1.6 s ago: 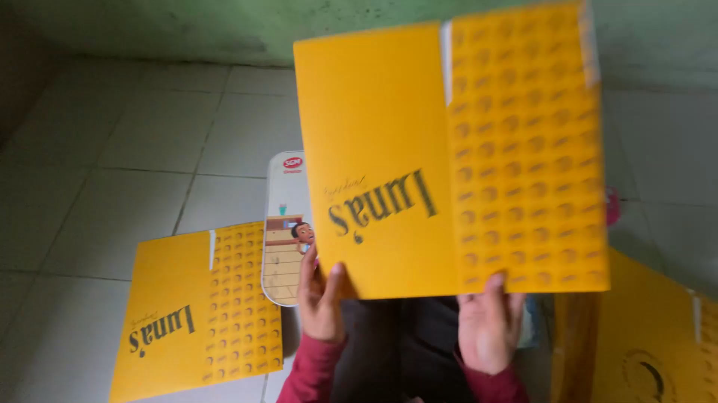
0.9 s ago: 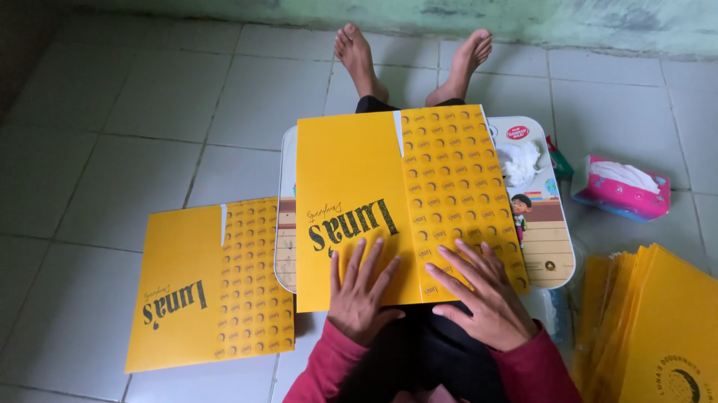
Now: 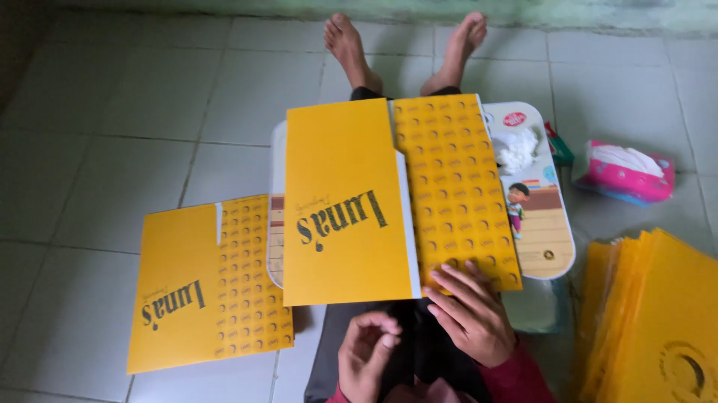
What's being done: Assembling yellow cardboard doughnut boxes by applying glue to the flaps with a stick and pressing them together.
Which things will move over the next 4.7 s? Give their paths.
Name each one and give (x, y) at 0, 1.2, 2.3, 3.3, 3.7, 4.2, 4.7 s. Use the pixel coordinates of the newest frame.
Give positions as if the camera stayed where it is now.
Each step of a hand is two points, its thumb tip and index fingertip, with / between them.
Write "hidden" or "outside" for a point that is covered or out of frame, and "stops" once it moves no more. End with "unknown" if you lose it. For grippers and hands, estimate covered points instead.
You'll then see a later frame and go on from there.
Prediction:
blue-tipped wooden glue stick: hidden (591, 254) (533, 297) (565, 290) (578, 308) (500, 230) (422, 185)
left hand: (394, 339)/(387, 320) (366, 298)/(370, 286) (367, 299)/(368, 286) (367, 300)/(368, 286) (370, 296)/(372, 276) (398, 283)/(394, 260) (401, 290)/(396, 266)
right hand: (432, 306)/(427, 289) (608, 272)/(611, 260) (531, 300)/(532, 293) (559, 296)/(552, 296) (613, 309)/(597, 307) (544, 214)/(533, 215) (424, 176)/(430, 174)

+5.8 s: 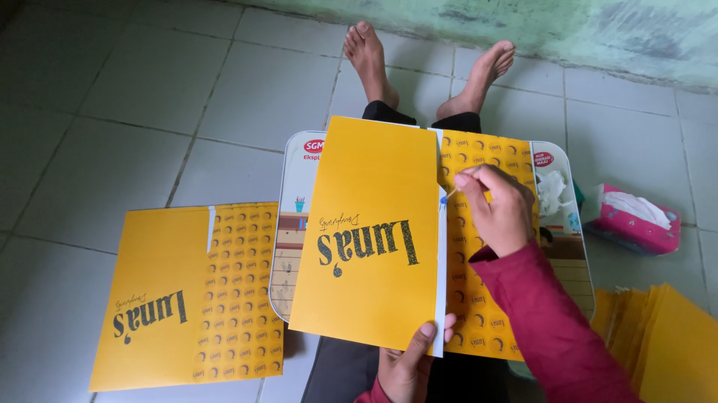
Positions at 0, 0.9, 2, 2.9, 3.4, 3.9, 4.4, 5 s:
blue-tipped wooden glue stick: (460, 187) (460, 184) (460, 206) (458, 264) (459, 282) (454, 281) (463, 271) (459, 279)
right hand: (460, 177)/(464, 181) (464, 173)/(466, 174) (460, 204)/(459, 200) (456, 266)/(457, 262) (458, 280)/(460, 277) (458, 285)/(456, 286) (462, 267)/(464, 266) (470, 291)/(458, 282)

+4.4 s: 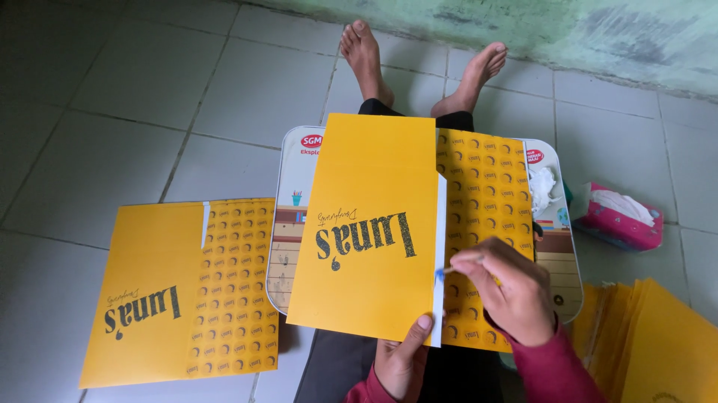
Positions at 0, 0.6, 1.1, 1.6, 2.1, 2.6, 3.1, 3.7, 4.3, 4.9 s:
yellow Luna's doughnut box: (415, 229) (413, 230) (411, 229) (422, 221) (421, 213) (425, 211) (427, 212) (433, 215) (433, 217) (426, 217)
blue-tipped wooden glue stick: (458, 266) (454, 275) (456, 274) (649, 334) (536, 339) (542, 335) (561, 332) (568, 363) (475, 296) (471, 337)
left hand: (425, 323)/(423, 300) (420, 321)/(420, 299) (418, 320)/(421, 303) (408, 327)/(416, 310) (392, 312)/(392, 289) (393, 313)/(394, 293) (398, 315)/(398, 294) (414, 319)/(414, 302) (429, 329)/(425, 306) (423, 328)/(421, 311)
right hand: (457, 263)/(458, 262) (464, 287)/(453, 278) (463, 271)/(460, 267) (707, 361)/(698, 351) (542, 347)/(545, 338) (548, 340)/(548, 334) (574, 342)/(564, 339) (618, 367)/(613, 362) (486, 295)/(491, 288) (476, 336)/(483, 333)

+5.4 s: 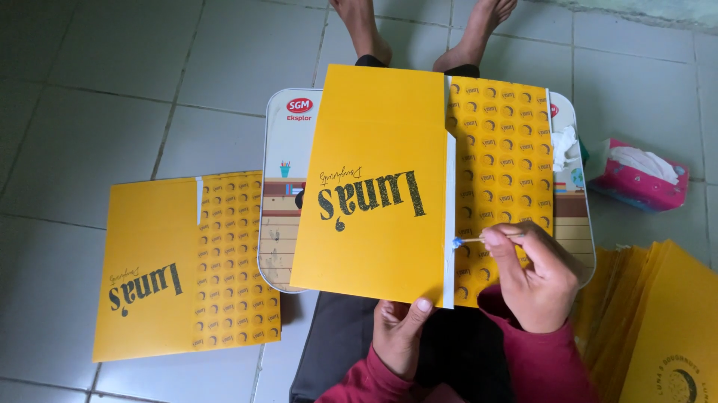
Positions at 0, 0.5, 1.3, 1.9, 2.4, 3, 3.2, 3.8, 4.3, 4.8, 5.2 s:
blue-tipped wooden glue stick: (479, 238) (470, 256) (471, 300) (469, 247) (468, 253) (490, 321) (546, 326) (471, 311) (471, 311) (474, 308) (471, 317)
left hand: (428, 303)/(424, 281) (427, 302)/(423, 280) (424, 300)/(422, 280) (426, 303)/(423, 285) (429, 301)/(424, 281) (420, 301)/(424, 278) (408, 303)/(416, 278) (414, 279)/(425, 279) (419, 282)/(430, 280) stops
right hand: (486, 234)/(492, 231) (472, 254)/(481, 252) (473, 295)/(478, 289) (471, 240)/(476, 237) (468, 251)/(474, 245) (511, 318)/(508, 311) (598, 327)/(590, 321) (470, 342)/(478, 331) (469, 329)/(478, 321) (477, 330)/(483, 321) (478, 335)/(483, 327)

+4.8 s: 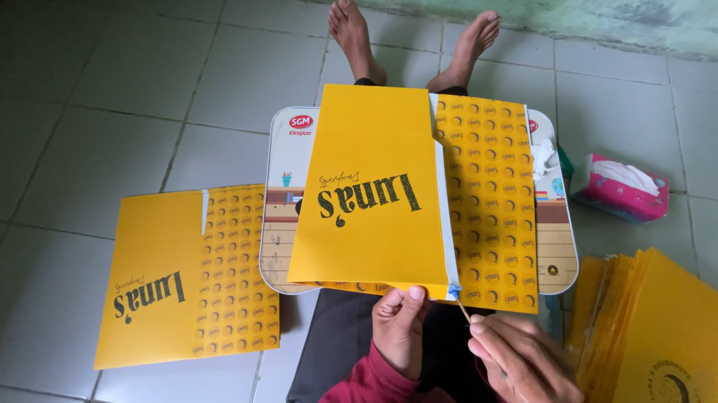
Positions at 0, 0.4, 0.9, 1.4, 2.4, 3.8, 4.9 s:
blue-tipped wooden glue stick: (467, 316) (464, 324) (490, 310) (466, 269) (461, 176) (459, 248) (588, 310)
left hand: (417, 291)/(428, 287) (416, 291)/(427, 288) (418, 297)/(420, 289) (423, 303)/(427, 286) (424, 307)/(427, 289) (420, 306)/(423, 291) (399, 290)/(402, 279)
right hand: (469, 337)/(474, 328) (471, 342)/(475, 334) (499, 309)/(504, 308) (467, 264)/(469, 262) (461, 170)/(465, 170) (462, 242)/(463, 237) (585, 328)/(594, 324)

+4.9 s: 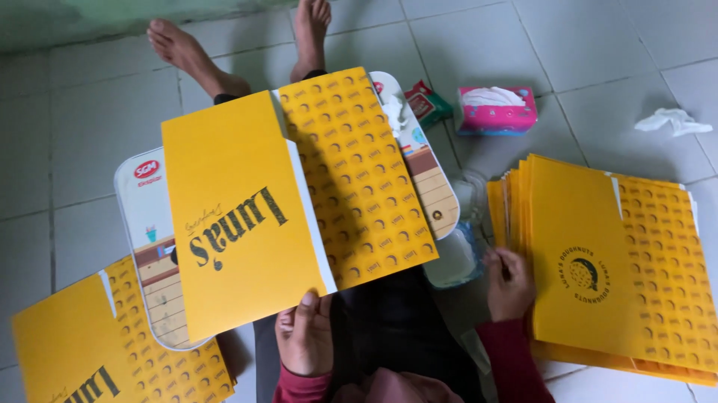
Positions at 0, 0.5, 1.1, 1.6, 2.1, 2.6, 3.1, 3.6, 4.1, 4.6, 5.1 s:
left hand: (306, 299)/(306, 288) (307, 301)/(304, 283) (312, 304)/(303, 282) (320, 302)/(313, 285) (321, 301)/(318, 288) (326, 303)/(324, 292) (327, 303)/(323, 293) (327, 303)/(325, 293) (325, 302)/(323, 294) (327, 302)/(329, 293) (330, 292)/(335, 291)
right hand: (491, 259)/(497, 252) (496, 238)/(499, 227) (383, 287)/(376, 262) (406, 284)/(396, 265) (389, 288)/(395, 241) (386, 285)/(393, 242) (369, 295)/(364, 277) (356, 297)/(355, 285) (355, 295)/(355, 283) stops

